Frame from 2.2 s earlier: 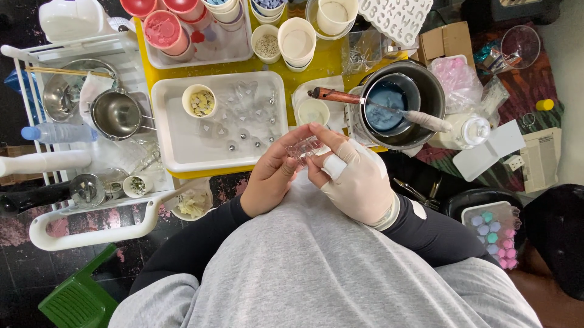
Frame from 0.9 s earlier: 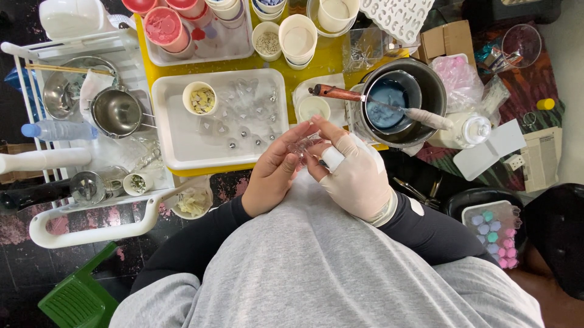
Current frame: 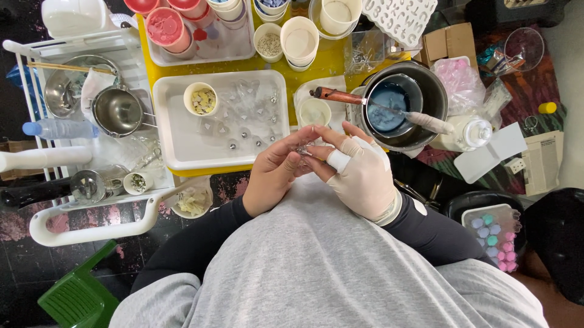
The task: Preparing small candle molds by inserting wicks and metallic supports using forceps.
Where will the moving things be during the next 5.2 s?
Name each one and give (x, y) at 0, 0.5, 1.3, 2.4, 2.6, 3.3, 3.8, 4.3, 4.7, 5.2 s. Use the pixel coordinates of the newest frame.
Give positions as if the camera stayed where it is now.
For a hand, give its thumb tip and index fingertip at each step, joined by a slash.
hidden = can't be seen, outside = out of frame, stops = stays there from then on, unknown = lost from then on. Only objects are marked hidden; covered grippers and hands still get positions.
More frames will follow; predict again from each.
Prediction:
clear plastic candle mold: (306, 149) (306, 149) (304, 150) (307, 152) (305, 153) (297, 154) (242, 151) (198, 159) (202, 152) hidden
left hand: (295, 155)/(309, 130) (292, 152)/(308, 129) (291, 154)/(308, 129) (300, 158)/(311, 135) (301, 158)/(313, 136) (283, 156)/(290, 136) (263, 163)/(249, 138) (212, 156)/(192, 146) (220, 156)/(195, 144) (221, 142)/(220, 141)
right hand: (309, 161)/(312, 151) (315, 160)/(316, 153) (308, 162)/(309, 154) (310, 163)/(310, 158) (310, 165)/(309, 160) (307, 174)/(306, 143) (296, 166)/(298, 131) (294, 149)/(300, 144) (287, 144)/(296, 144) (300, 147)/(306, 146)

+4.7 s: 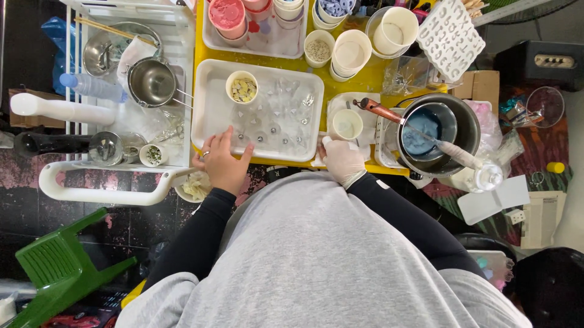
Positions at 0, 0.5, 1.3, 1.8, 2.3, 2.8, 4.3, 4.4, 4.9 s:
clear plastic candle mold: hidden hidden (288, 135) (331, 169) (342, 176) (337, 175) (341, 175) (343, 175) (348, 169)
wick with metal support: hidden hidden hidden (358, 167) (358, 178) (344, 178) (349, 175) (351, 175) (354, 166)
left hand: (252, 146)/(230, 129) (257, 133)/(256, 131) (282, 140)/(282, 139) (331, 185)/(322, 152) (347, 191)/(334, 159) (348, 188)/(338, 170) (349, 188)/(340, 175) (350, 188)/(344, 176) (350, 188)/(347, 173)
right hand: (318, 147)/(326, 149) (331, 153)/(337, 153) (340, 157)/(338, 144) (366, 166)/(367, 165) (356, 189)/(357, 185) (345, 187)/(350, 181) (352, 185)/(355, 171) (352, 184)/(355, 172) (347, 184)/(347, 177)

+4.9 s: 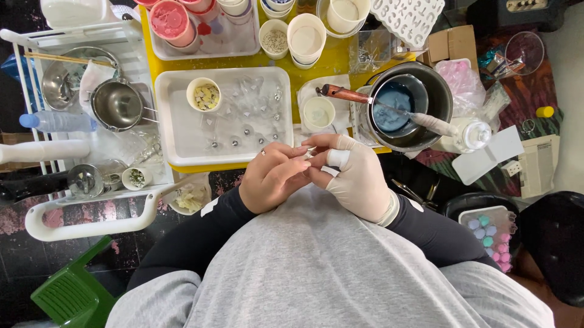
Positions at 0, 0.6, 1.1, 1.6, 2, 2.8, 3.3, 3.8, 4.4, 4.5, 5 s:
clear plastic candle mold: (303, 159) (299, 158) (234, 144) (216, 135) (215, 131) (227, 127) stops
clear plastic candle mold: hidden hidden hidden hidden hidden (196, 132) (230, 138) (287, 171) hidden hidden hidden
wick with metal support: (308, 155) (305, 154) (238, 141) (218, 132) (217, 128) (227, 128) stops
wick with metal support: hidden hidden hidden hidden hidden hidden (298, 158) (309, 168) (310, 162) stops
left hand: (316, 177)/(305, 163) (309, 176)/(301, 163) (248, 146)/(238, 140) (229, 134)/(214, 118) (228, 134)/(214, 121) (201, 125)/(198, 127) (222, 135)/(228, 129) (304, 174)/(300, 162) (307, 167)/(301, 164) stops
right hand: (310, 173)/(308, 166) (306, 170)/(305, 162) (313, 155)/(316, 149) (303, 146)/(311, 143) (300, 144)/(306, 137) (302, 149)/(308, 148) (301, 157)/(305, 151) (316, 173)/(316, 169) (307, 176)/(311, 158) (307, 172)/(310, 161) (305, 172)/(308, 151)

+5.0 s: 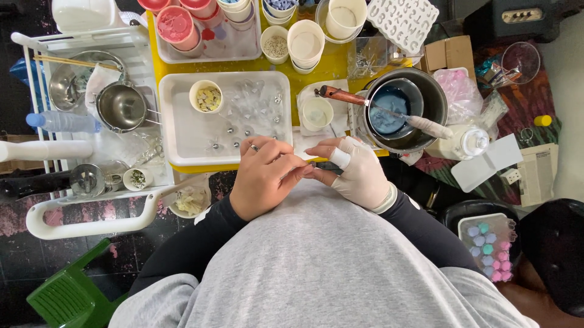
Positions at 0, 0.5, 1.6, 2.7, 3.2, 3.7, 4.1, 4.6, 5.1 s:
clear plastic candle mold: hidden (282, 148) (301, 165) (305, 159) (302, 162) (298, 169) stops
left hand: (310, 170)/(301, 167) (298, 164)/(287, 134) (303, 180)/(308, 154) (307, 176)/(311, 143) stops
right hand: (307, 176)/(310, 156) (315, 161)/(316, 154) (324, 162)/(325, 154) (327, 165)/(324, 154) (318, 175)/(321, 168) (314, 177)/(313, 169) stops

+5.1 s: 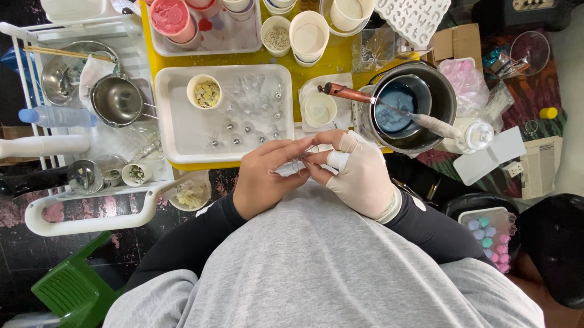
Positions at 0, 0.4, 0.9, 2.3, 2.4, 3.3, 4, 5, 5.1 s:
clear plastic candle mold: (294, 165) (291, 165) (287, 163) (203, 132) (203, 131) hidden hidden hidden hidden
wick with metal support: (303, 157) (300, 155) (294, 154) (205, 128) (205, 128) hidden hidden hidden hidden
left hand: (308, 172)/(311, 138) (302, 173)/(302, 142) (299, 171)/(298, 141) (217, 133)/(197, 122) (218, 135)/(198, 123) (252, 131)/(242, 120) stops
right hand: (312, 167)/(309, 161) (303, 171)/(301, 163) (302, 170)/(295, 160) (308, 162)/(307, 155) (307, 163)/(306, 157) (395, 54)/(405, 49) (339, 87)/(369, 77) (342, 91)/(361, 68) (341, 85)/(364, 73)

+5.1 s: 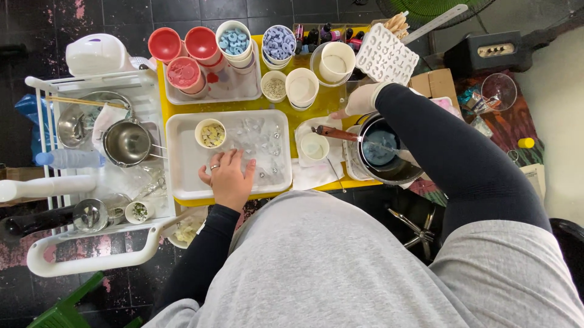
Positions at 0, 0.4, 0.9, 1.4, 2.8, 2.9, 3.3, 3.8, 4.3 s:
clear plastic candle mold: hidden hidden hidden hidden (244, 164) (254, 164) (280, 193) (285, 192) (291, 191)
wick with metal support: hidden hidden (355, 79) (304, 170) (301, 177) (304, 173) (318, 178) (316, 185) (312, 185)
left hand: (253, 163)/(241, 153) (254, 164)/(243, 153) (256, 162)/(244, 152) (255, 160)/(244, 151) (245, 166)/(236, 158) (251, 168)/(238, 157) (272, 181)/(286, 178) (309, 187)/(313, 184) (309, 194)/(312, 181)
right hand: (333, 121)/(353, 110) (340, 105)/(360, 106) (353, 93)/(358, 99) (304, 200)/(304, 176) (304, 182)/(306, 177) (309, 179)/(308, 174) (323, 186)/(326, 185) (325, 191)/(328, 191) (321, 193)/(322, 186)

